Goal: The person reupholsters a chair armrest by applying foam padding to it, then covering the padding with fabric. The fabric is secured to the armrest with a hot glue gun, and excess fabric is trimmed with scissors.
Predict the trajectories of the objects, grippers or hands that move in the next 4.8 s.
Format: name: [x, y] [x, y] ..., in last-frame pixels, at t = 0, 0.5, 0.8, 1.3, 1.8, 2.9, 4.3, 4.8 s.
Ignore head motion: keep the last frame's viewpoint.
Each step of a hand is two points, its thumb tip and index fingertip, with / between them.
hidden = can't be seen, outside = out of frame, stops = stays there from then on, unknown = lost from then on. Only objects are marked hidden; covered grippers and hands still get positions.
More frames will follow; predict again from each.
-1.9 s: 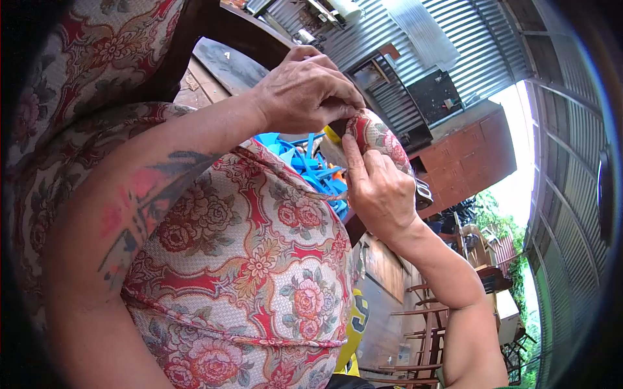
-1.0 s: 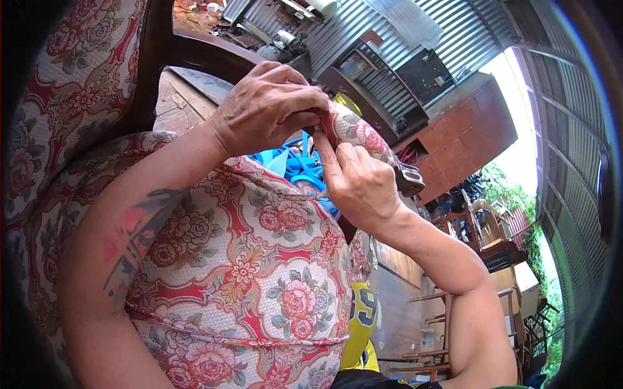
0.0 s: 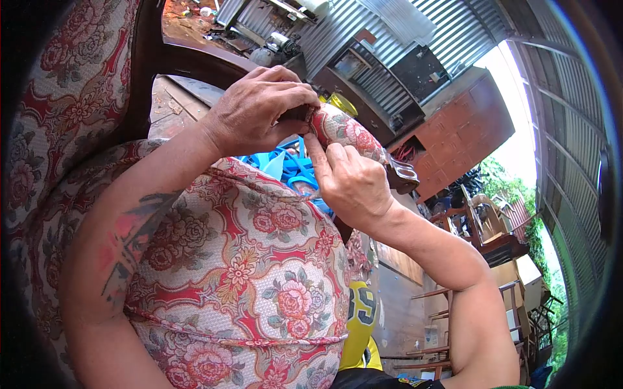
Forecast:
floral fabric trim strip: [309, 123] [310, 123] [310, 125] [309, 123] [309, 123] [313, 123] [321, 157] [323, 160]
left hand: [299, 127]/[315, 99] [305, 130]/[316, 100] [303, 129]/[316, 101] [305, 130]/[313, 95] [306, 131]/[316, 91] [305, 132]/[315, 86] [300, 132]/[301, 107] [302, 131]/[301, 107]
right hand: [327, 167]/[313, 131] [327, 168]/[316, 134] [326, 168]/[314, 135] [326, 168]/[316, 136] [326, 170]/[317, 140] [323, 170]/[322, 141] [297, 254]/[299, 246] [297, 254]/[299, 248]

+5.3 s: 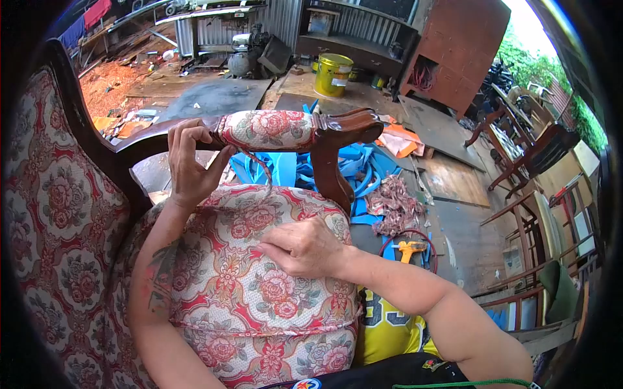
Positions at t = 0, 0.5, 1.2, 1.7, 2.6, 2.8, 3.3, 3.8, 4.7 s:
yellow hot glue gun: [409, 250] [409, 250] [409, 250] [409, 250] [409, 250] [409, 250] [406, 252] [428, 242] [316, 213]
floral fabric trim strip: [255, 159] [256, 160] [255, 160] [255, 162] [214, 158] [218, 160] [228, 164] [238, 169] [242, 175]
left hand: [230, 146]/[207, 136] [229, 146]/[208, 136] [230, 146]/[207, 136] [230, 147]/[208, 138] [235, 145]/[222, 135] [264, 136]/[255, 126] [264, 133]/[257, 122] [223, 150]/[207, 139] [230, 148]/[207, 140]
right hand: [263, 250]/[268, 245] [291, 307]/[272, 315] outside [287, 193]/[288, 180] [319, 211]/[314, 210] [431, 185]/[433, 188] [401, 257]/[420, 258] [425, 247]/[425, 241] [321, 244]/[310, 223]

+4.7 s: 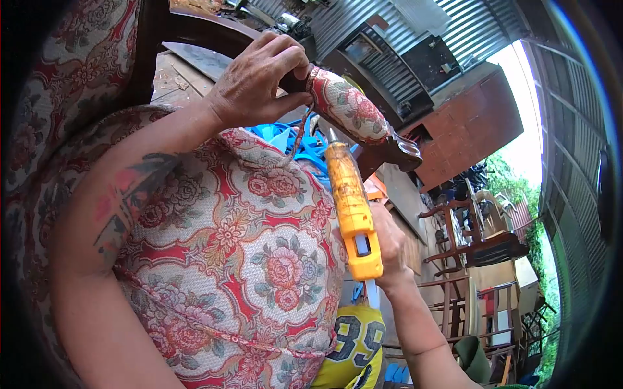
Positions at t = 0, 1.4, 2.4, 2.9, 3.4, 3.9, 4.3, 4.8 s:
yellow hot glue gun: [351, 207] [335, 176] stops
right hand: [339, 240]/[350, 213] [327, 201]/[337, 181] [326, 196]/[338, 181] [324, 195]/[335, 181] [326, 193]/[341, 186] stops

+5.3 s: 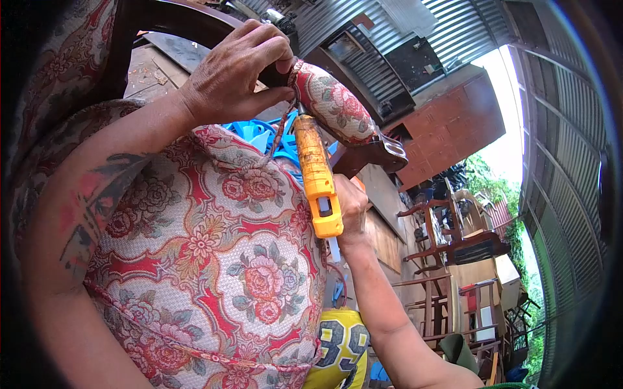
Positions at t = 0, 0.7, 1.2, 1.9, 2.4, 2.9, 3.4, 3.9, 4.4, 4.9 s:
yellow hot glue gun: [317, 175] [319, 177] [320, 177] [321, 178] [322, 179] [324, 181] [326, 182] [328, 184] stops
right hand: [309, 194]/[321, 186] [308, 195]/[322, 187] [310, 195]/[322, 186] [310, 195]/[321, 187] [311, 196]/[322, 189] [312, 198]/[323, 190] [313, 198]/[321, 190] [319, 202]/[321, 193] stops

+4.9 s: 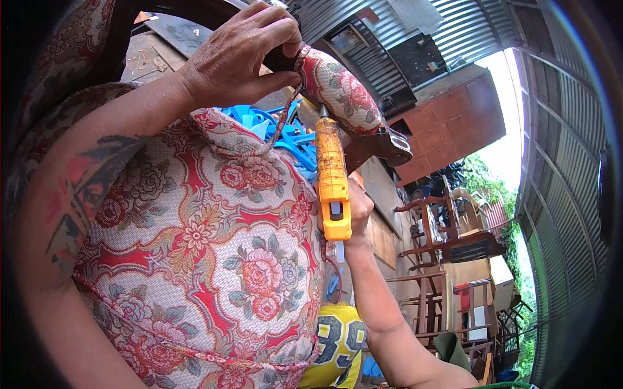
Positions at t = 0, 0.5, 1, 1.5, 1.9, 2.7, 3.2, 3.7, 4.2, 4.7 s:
yellow hot glue gun: [332, 177] [323, 182] [437, 261] [342, 287] [312, 286] hidden hidden hidden hidden hidden
floral fabric trim strip: [282, 119] [286, 117] [285, 116] hidden hidden [288, 103] [312, 109] [312, 99] [310, 100] [307, 99]
left hand: [295, 78]/[288, 49] [293, 76]/[290, 48] [295, 78]/[287, 48] [286, 72]/[294, 55] [241, 52]/[253, 30] [292, 76]/[287, 46] [294, 79]/[286, 48] [294, 76]/[289, 49] [293, 75]/[294, 48] [291, 75]/[289, 51]
right hand: [321, 192]/[323, 185] [310, 209]/[328, 197] [411, 257]/[426, 247] [342, 275]/[340, 284] [309, 284]/[323, 287] [276, 108]/[288, 105] [318, 125]/[321, 106] [324, 130]/[322, 103] [325, 131]/[317, 103] [329, 132]/[316, 105]

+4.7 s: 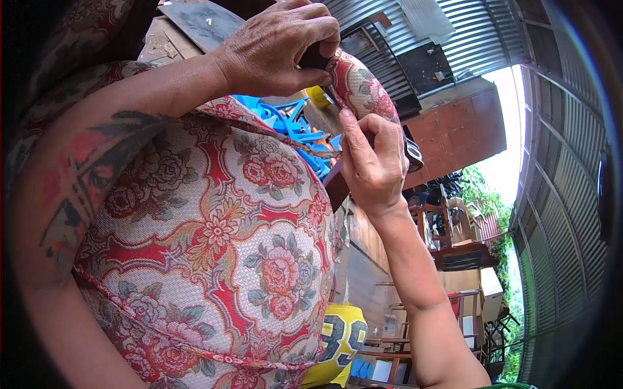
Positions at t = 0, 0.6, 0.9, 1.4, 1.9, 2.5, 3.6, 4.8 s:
left hand: [323, 75]/[325, 51] [323, 75]/[336, 52] [323, 74]/[333, 49] [321, 76]/[333, 60] [301, 110]/[330, 92] [300, 115]/[344, 100] [297, 121]/[342, 101] [289, 106]/[339, 92]

